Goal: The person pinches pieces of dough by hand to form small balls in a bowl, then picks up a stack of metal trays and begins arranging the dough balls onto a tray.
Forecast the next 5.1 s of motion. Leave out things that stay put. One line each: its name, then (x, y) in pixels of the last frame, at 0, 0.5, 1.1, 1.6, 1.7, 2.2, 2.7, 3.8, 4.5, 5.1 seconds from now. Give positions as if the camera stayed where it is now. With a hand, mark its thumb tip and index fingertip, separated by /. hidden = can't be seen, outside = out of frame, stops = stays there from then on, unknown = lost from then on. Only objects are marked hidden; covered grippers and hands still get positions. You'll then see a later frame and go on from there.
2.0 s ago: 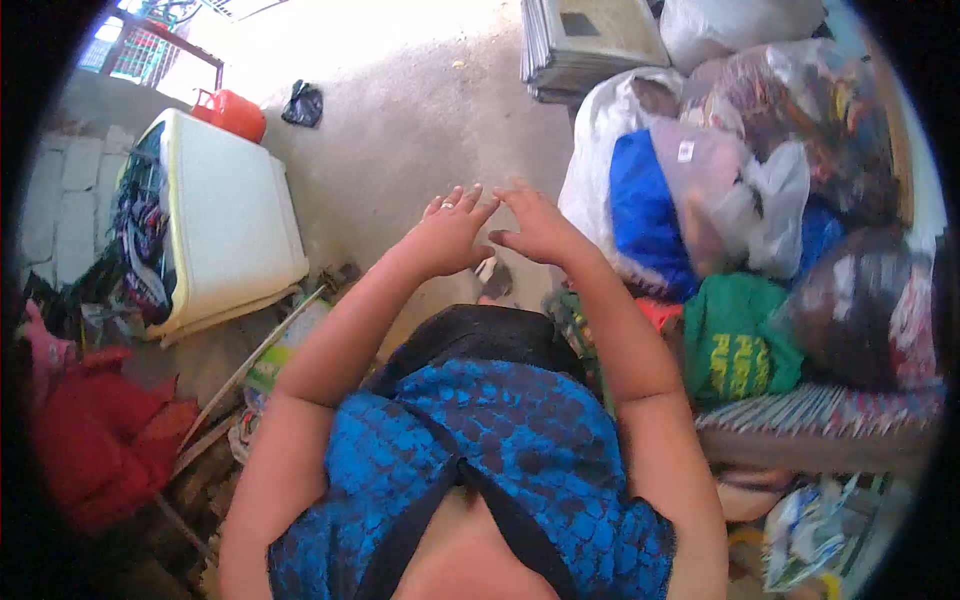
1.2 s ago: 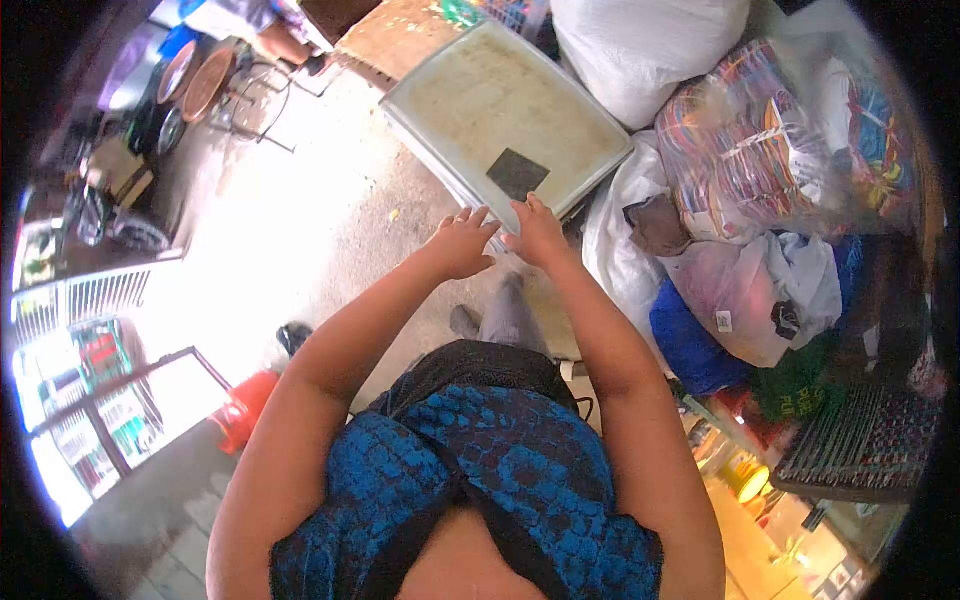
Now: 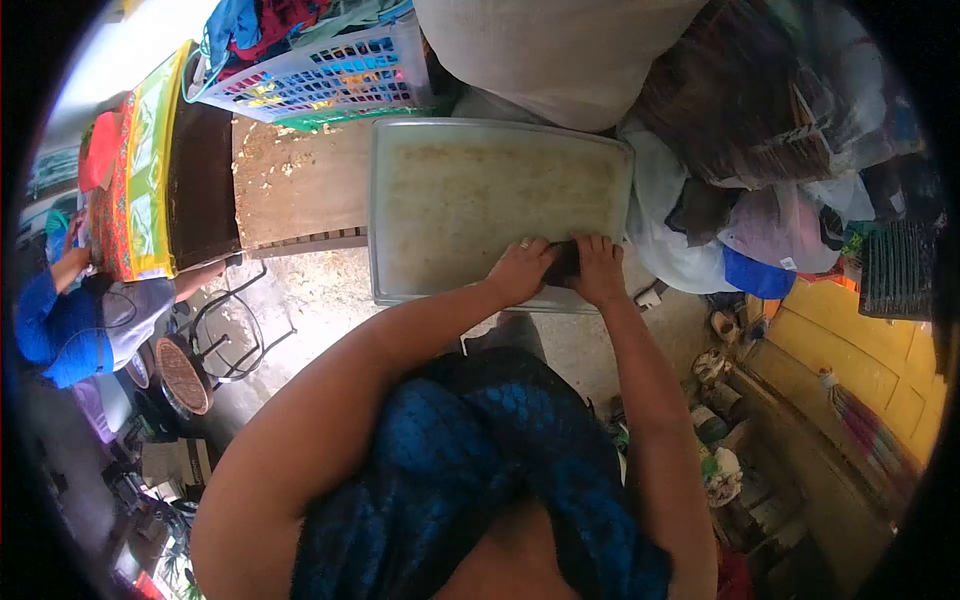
dark square dough scraper: (562, 262) (564, 281) (451, 222) (311, 169) stops
stack of metal baking trays: (499, 214) (499, 214) (499, 214) (499, 214) (499, 214) (495, 219) (487, 234) (494, 241) (468, 254) (469, 265)
left hand: (539, 284)/(555, 249) (544, 279)/(552, 252) (416, 222)/(416, 221) (290, 194)/(301, 200) (319, 193)/(322, 191) (381, 196)/(378, 195) (374, 208)/(373, 215) (379, 234)/(378, 236) (359, 221)/(362, 227) (365, 224)/(375, 232)
right hand: (571, 279)/(578, 236) (574, 283)/(583, 259) (485, 225)/(489, 225) (480, 238)/(482, 211) (504, 246)/(518, 213) (602, 249)/(612, 255) (580, 284)/(597, 280) (594, 244)/(607, 227) (554, 290)/(579, 279) (560, 295)/(603, 306)

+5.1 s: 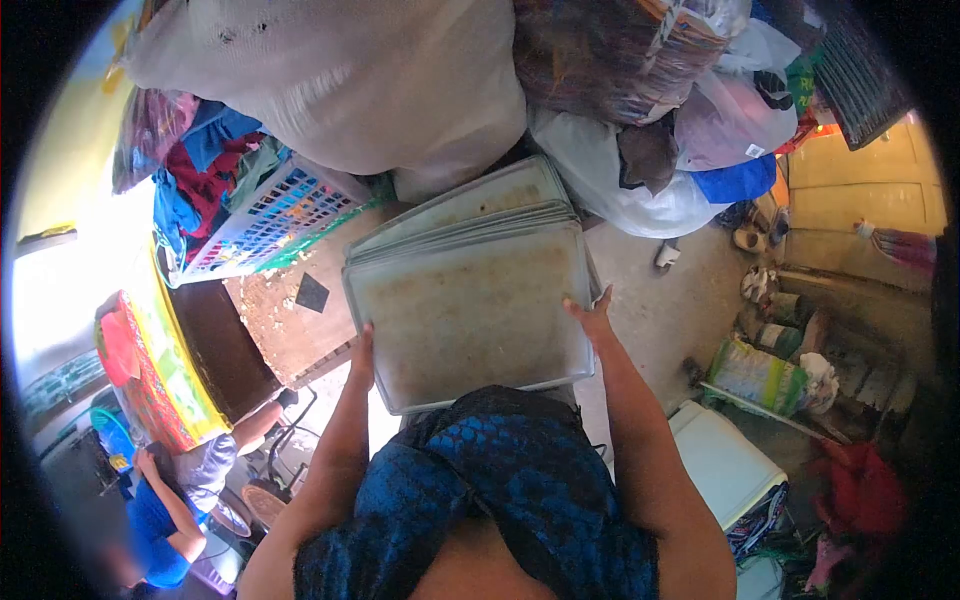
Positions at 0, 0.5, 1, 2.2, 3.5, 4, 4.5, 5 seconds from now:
stack of metal baking trays: (471, 316) (482, 329) (486, 334) (487, 318) (701, 386) (726, 390) (711, 402) (713, 423)
left hand: (366, 324)/(381, 325) (380, 352)/(398, 352) (376, 354)/(393, 351) (372, 315)/(391, 321) (701, 328)/(674, 317) (770, 320)/(743, 313) (760, 335)/(742, 337) (763, 351)/(744, 354)
right hand: (565, 302)/(613, 290) (578, 308)/(610, 293) (595, 314)/(592, 314) (593, 312)/(574, 309) (718, 443)/(702, 429) (705, 464)/(688, 450) (677, 475)/(664, 458) (683, 490)/(666, 470)

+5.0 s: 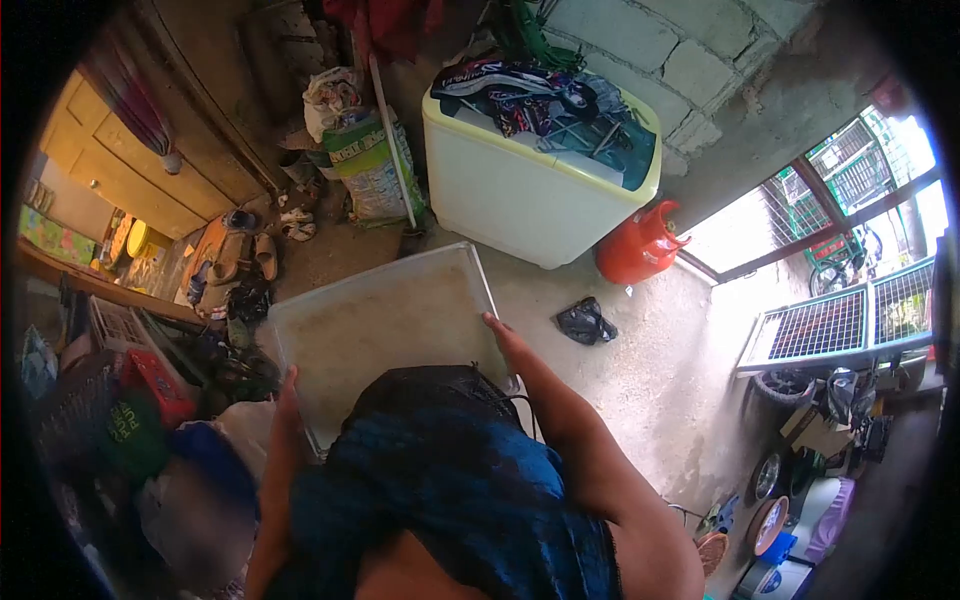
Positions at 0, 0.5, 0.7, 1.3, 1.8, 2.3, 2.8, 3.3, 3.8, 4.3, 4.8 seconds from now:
stack of metal baking trays: (393, 345) (396, 343) (397, 349) (304, 318) (242, 256) (212, 222) (212, 224) (194, 226) (163, 222) (139, 217) (123, 221)
left hand: (290, 367)/(312, 365) (303, 380)/(320, 375) (303, 389)/(317, 384) (242, 381)/(262, 382) (191, 323)/(211, 325) (164, 288)/(183, 293) (149, 273)/(169, 275) (141, 266)/(164, 267) (127, 274)/(144, 277) (108, 260)/(122, 268) (96, 262)/(108, 268)
right hand: (489, 317)/(484, 328) (491, 296)/(486, 308) (483, 292)/(479, 303) (384, 251)/(387, 268) (309, 180)/(320, 198) (275, 142)/(275, 163) (290, 160)/(290, 183) (266, 156)/(270, 172) (207, 150)/(209, 164) (173, 155)/(173, 170) (153, 161)/(160, 172)

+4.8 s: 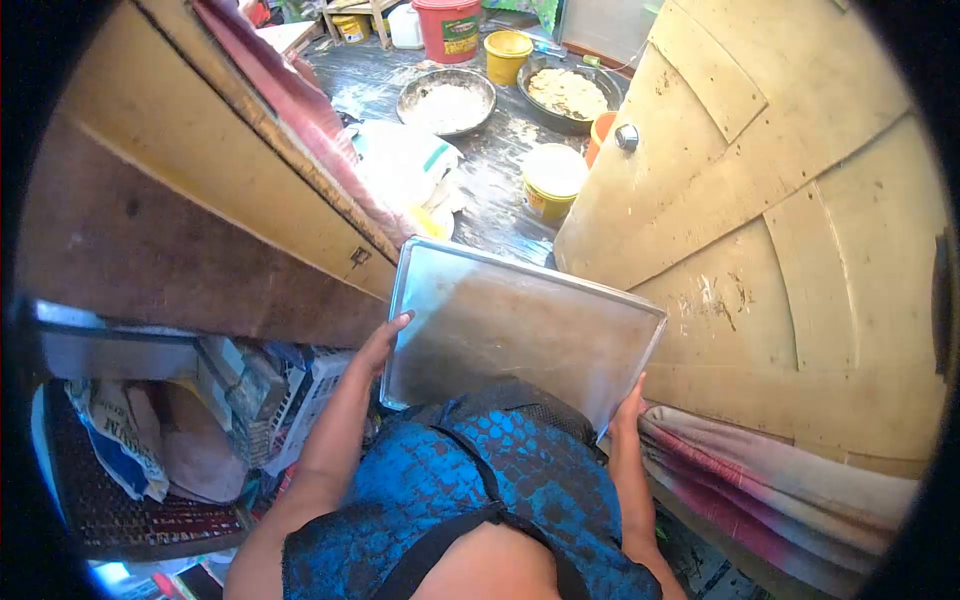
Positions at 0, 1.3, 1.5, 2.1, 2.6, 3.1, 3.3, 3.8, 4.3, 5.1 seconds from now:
stack of metal baking trays: (519, 336) (519, 238) (519, 223) (518, 142) (513, 115) (523, 76) (528, 73) (541, 66) (538, 68) (538, 47)
left hand: (405, 318)/(417, 317) (428, 246)/(427, 255) (432, 221)/(436, 232) (439, 124)/(441, 136) (430, 98)/(437, 117) (448, 49)/(449, 69) (459, 44)/(459, 65) (499, 23)/(497, 39) (497, 22)/(495, 38) (478, 13)/(478, 28)
right hand: (643, 374)/(624, 367) (620, 207)/(597, 223) (618, 207)/(598, 221) (625, 166)/(609, 172) (607, 127)/(591, 137) (610, 102)/(595, 113) (613, 103)/(598, 113) (597, 117)/(584, 123) (587, 118)/(575, 125) (592, 78)/(582, 85)

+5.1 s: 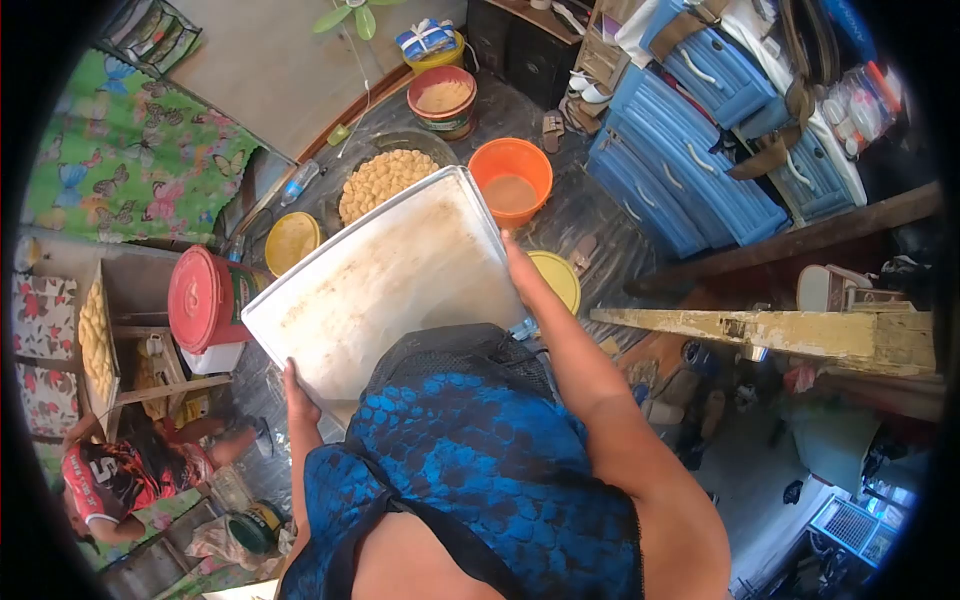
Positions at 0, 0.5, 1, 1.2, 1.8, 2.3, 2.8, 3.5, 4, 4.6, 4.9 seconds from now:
stack of metal baking trays: (393, 288) (407, 231) (402, 180) (400, 170) (394, 138) (404, 137) (445, 140) (527, 179) (524, 198) (522, 159) (518, 170)
left hand: (287, 362)/(306, 354) (296, 278)/(315, 283) (292, 210)/(310, 223) (297, 185)/(314, 202) (301, 147)/(321, 160) (313, 137)/(334, 152) (351, 139)/(367, 157) (444, 164)/(457, 185) (446, 178)/(456, 201) (454, 148)/(461, 166) unknown
right hand: (503, 235)/(488, 244) (528, 191)/(514, 205) (516, 155)/(501, 172) (522, 155)/(505, 172) (512, 121)/(499, 141) (519, 123)/(505, 142) (553, 123)/(539, 140) (603, 165)/(591, 182) (602, 188)/(590, 205) (592, 143)/(585, 157) (587, 149)/(581, 165)

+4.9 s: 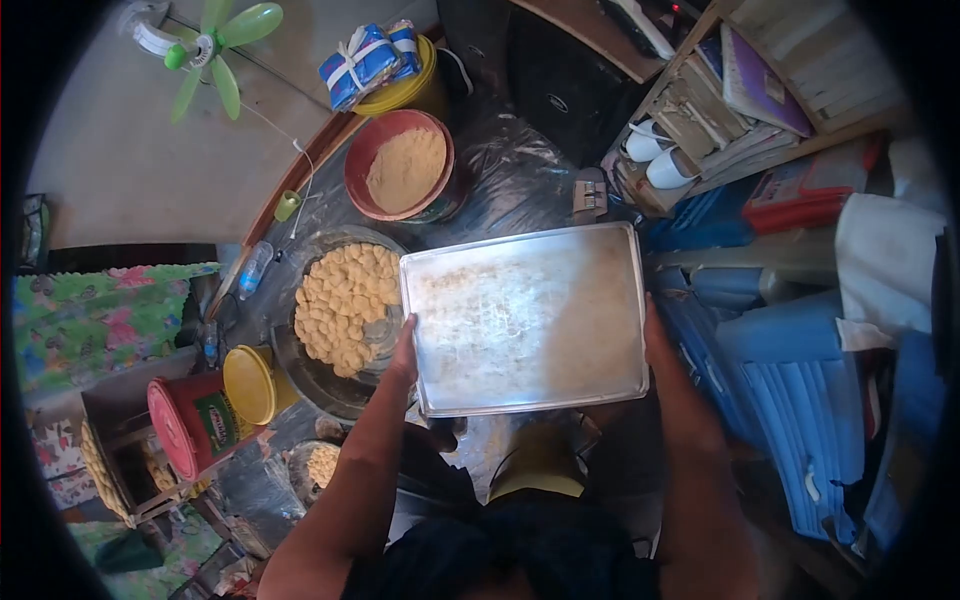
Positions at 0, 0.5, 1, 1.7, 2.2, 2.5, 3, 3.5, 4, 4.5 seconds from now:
stack of metal baking trays: (525, 319) (525, 324) (526, 332) (517, 336) (502, 339) (496, 374) (498, 348) stops
right hand: (645, 296)/(630, 307) (647, 291)/(636, 299) (646, 307)/(630, 306) (613, 381)/(644, 337) (601, 362)/(644, 334) (537, 430)/(538, 405) (500, 533)/(497, 519) (602, 517)/(604, 512) (614, 538)/(603, 525) (540, 457)/(539, 450)

